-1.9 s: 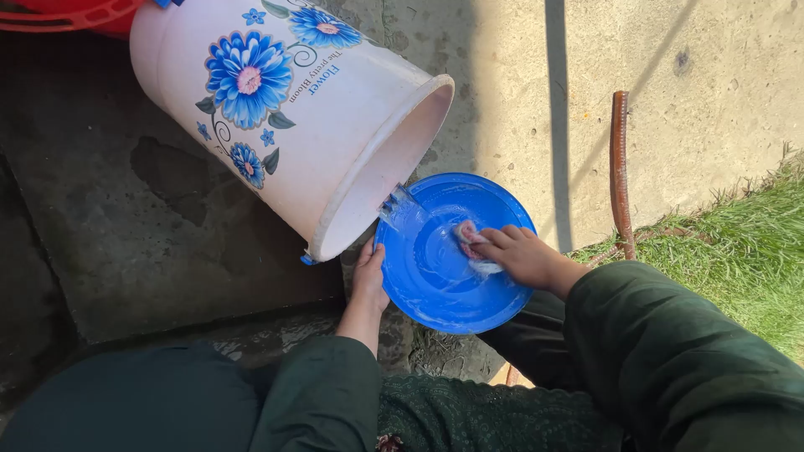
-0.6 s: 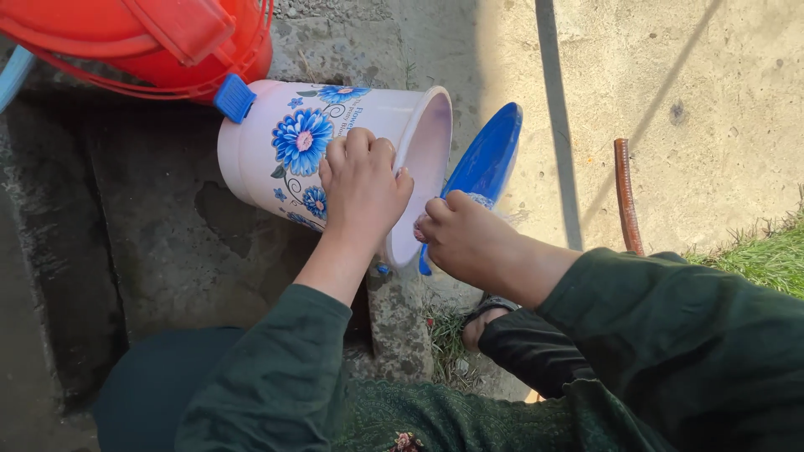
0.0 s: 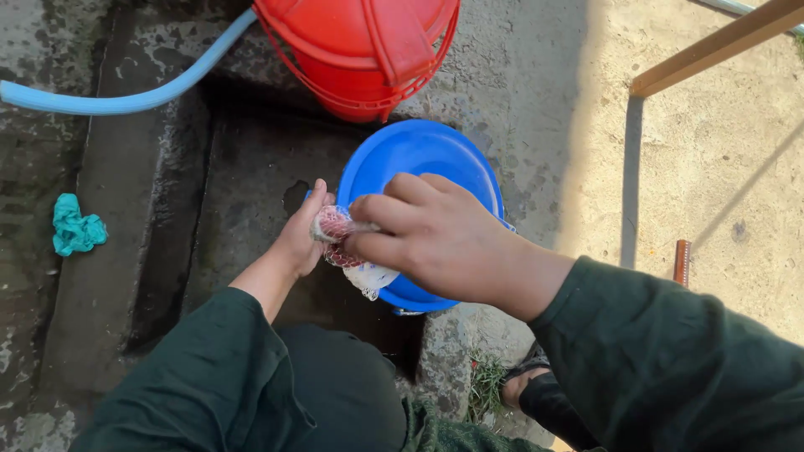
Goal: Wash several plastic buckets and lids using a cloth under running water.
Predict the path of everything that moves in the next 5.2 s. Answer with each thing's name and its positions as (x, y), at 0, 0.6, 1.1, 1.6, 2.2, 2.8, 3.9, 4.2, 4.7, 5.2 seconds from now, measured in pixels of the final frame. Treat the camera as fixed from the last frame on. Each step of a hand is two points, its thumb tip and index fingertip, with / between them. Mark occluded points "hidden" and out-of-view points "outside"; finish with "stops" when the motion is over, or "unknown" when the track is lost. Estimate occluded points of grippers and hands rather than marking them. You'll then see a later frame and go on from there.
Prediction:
white floral bucket with blue handle: (408, 239) (326, 219) (327, 225) (327, 234) (340, 231) (331, 231) (300, 258) stops
blue plastic lid: (421, 207) (303, 216) (305, 224) (298, 235) (313, 235) (307, 233) (288, 259) stops
white and red mesh cloth: (354, 249) (301, 212) (281, 251) (246, 248) (223, 259) (213, 228) (276, 195) (288, 194) (331, 212) (340, 172)
left hand: (318, 183)/(353, 193) (254, 255)/(255, 241) (247, 258)/(254, 264) (238, 274)/(253, 268) (245, 286)/(263, 271) (234, 287)/(266, 276) (280, 241)/(241, 231) (282, 241)/(253, 225) stops
right hand: (390, 258)/(351, 249) (317, 231)/(309, 211) (310, 252)/(279, 243) (277, 252)/(239, 248) (238, 258)/(217, 246) (231, 245)/(224, 232) (294, 206)/(275, 193) (306, 204)/(281, 191) (356, 252)/(335, 227) (338, 148)/(336, 157)

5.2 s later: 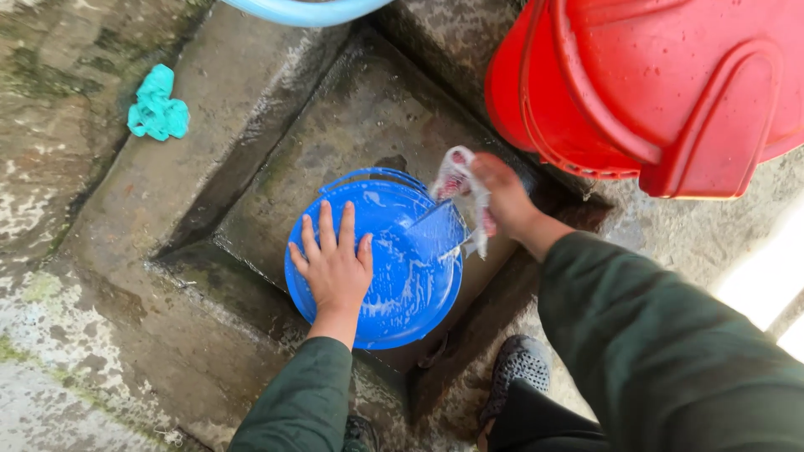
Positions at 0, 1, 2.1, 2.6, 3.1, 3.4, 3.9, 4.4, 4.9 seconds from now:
white floral bucket with blue handle: (374, 257) (370, 256) (368, 260) (368, 260) (370, 257) (370, 249) (373, 242) (380, 239) (378, 237)
blue plastic lid: (374, 264) (370, 261) (369, 266) (368, 267) (369, 263) (369, 254) (373, 238) (380, 236) (378, 234)
white and red mesh cloth: (461, 188) (450, 222) (430, 209) (472, 214) (442, 268) (445, 267) (453, 222) (458, 272) (450, 194)
left hand: (368, 237)/(348, 206) (359, 235)/(339, 203) (356, 237)/(338, 206) (353, 237)/(335, 205) (354, 234)/(335, 202) (349, 225)/(326, 193) (339, 240)/(280, 196) (343, 243)/(292, 238) (339, 238)/(295, 241)
right hand: (476, 165)/(464, 169) (451, 232)/(456, 202) (427, 193)/(422, 184) (486, 203)/(471, 198) (451, 244)/(438, 235) (446, 250)/(438, 242) (444, 207)/(445, 193) (465, 254)/(470, 237) (443, 183)/(449, 163)

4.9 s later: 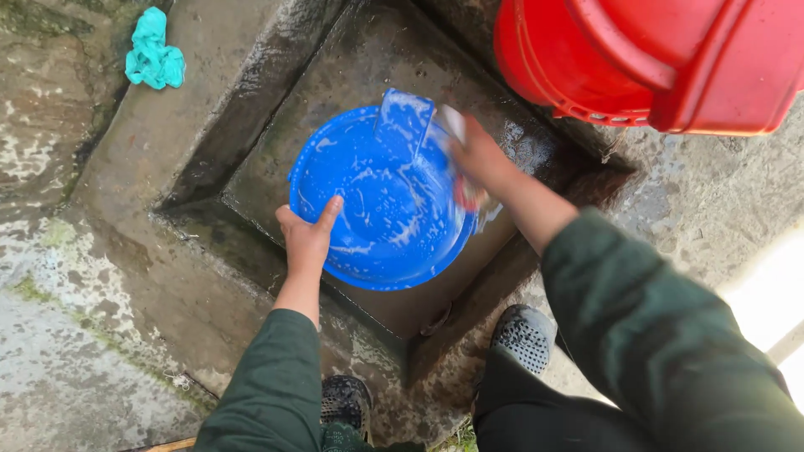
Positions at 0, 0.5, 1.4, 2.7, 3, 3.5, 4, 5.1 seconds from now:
white floral bucket with blue handle: (382, 201) (397, 204) (391, 194) (415, 191) (414, 191) (416, 190) (404, 191) (406, 187)
blue plastic lid: (382, 197) (396, 200) (390, 189) (410, 189) stops
white and red mesh cloth: (457, 157) (430, 120) (342, 68) (341, 132) (324, 184) (305, 186) (438, 228) (457, 101)
left hand: (341, 200)/(298, 203) (348, 273)/(356, 268) (419, 231)/(374, 152) (358, 208)/(317, 181) (327, 211)/(328, 191) (327, 204)/(333, 193) (311, 190)/(330, 199) (313, 189)/(329, 200)
right hand: (450, 144)/(457, 124) (419, 113)/(412, 81) (353, 61)/(337, 38) (360, 173)/(339, 121) (360, 209)/(324, 174) (328, 217)/(303, 184) (479, 250)/(445, 215) (477, 129)/(458, 94)

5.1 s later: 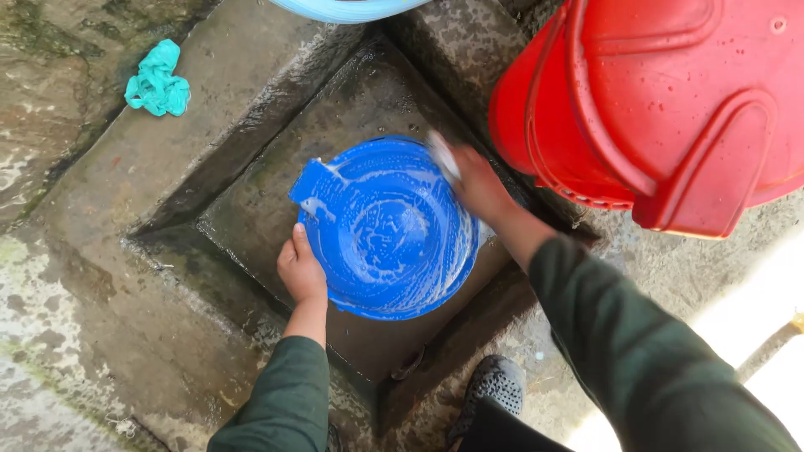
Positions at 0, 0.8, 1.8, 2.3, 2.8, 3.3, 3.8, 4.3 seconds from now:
white and red mesh cloth: (442, 157) (408, 246) (367, 284) (375, 287) (376, 220) (328, 158) (277, 217) (287, 184)
right hand: (459, 183)/(444, 151) (427, 274)/(406, 237) (375, 298)/(351, 267) (385, 302)/(356, 279) (374, 233)/(365, 209) (332, 184)/(328, 158) (294, 235)/(281, 218) (275, 183)/(291, 173)

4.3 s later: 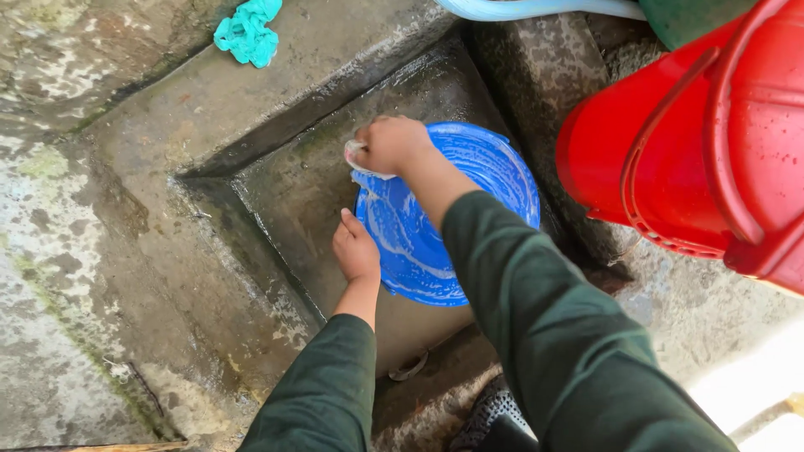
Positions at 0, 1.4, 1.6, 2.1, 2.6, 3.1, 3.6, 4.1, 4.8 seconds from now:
white floral bucket with blue handle: (447, 216) (448, 217) (445, 215) (441, 214) (445, 219) (451, 223) (469, 227) (465, 228) (461, 229)
blue plastic lid: (447, 213) (452, 214) (450, 214) (449, 212) (449, 216) (456, 232) (468, 228) (464, 231) (461, 231)
white and red mesh cloth: (361, 158) (492, 261) (527, 227) (442, 117) (536, 218) (545, 224) (471, 169) (541, 181) (519, 177)
left hand: (347, 211)/(363, 225) (346, 210)/(370, 219) (345, 209)/(369, 216) (341, 207)/(362, 224) (348, 203)/(361, 214) (341, 194)/(360, 212) (387, 240)/(393, 254) (384, 244)/(389, 256) (379, 241)/(390, 248)
right hand: (351, 155)/(365, 149) (510, 290)/(485, 275) (517, 252)/(515, 223) (439, 144)/(435, 131) (535, 209)/(552, 192) (546, 220)/(552, 202) (470, 187)/(455, 165) (538, 175)/(526, 146) (534, 165)/(510, 160)

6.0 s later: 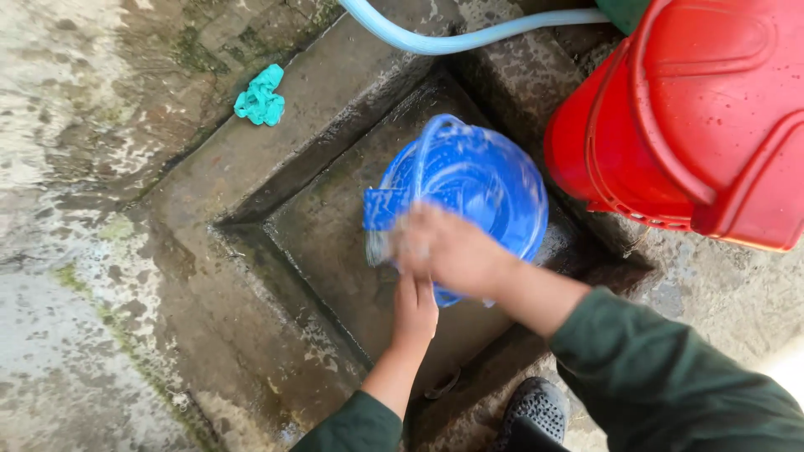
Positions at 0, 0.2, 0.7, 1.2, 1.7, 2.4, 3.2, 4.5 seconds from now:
white floral bucket with blue handle: (460, 213) (461, 202) (461, 209) (421, 231) (421, 239) (418, 244) (417, 242) (356, 261)
blue plastic lid: (461, 215) (458, 202) (461, 207) (421, 229) (421, 238) (417, 248) (417, 243) (368, 265)
white and red mesh cloth: (384, 242) (511, 210) (554, 232) (446, 206) (402, 245) (485, 222) (463, 186) (456, 261)
left hand: (428, 268)/(434, 261) (446, 261)/(458, 248) (483, 195)/(470, 188) (414, 263)/(396, 270) (402, 269)/(395, 265) (369, 253)/(362, 258) (377, 254)/(371, 260) (275, 239)/(258, 234)
right hand: (422, 249)/(405, 242) (510, 226)/(499, 211) (574, 233)/(565, 200) (452, 221)/(434, 208) (414, 267)/(397, 248) (471, 214)/(468, 193) (469, 205)/(457, 179) (448, 256)/(454, 232)

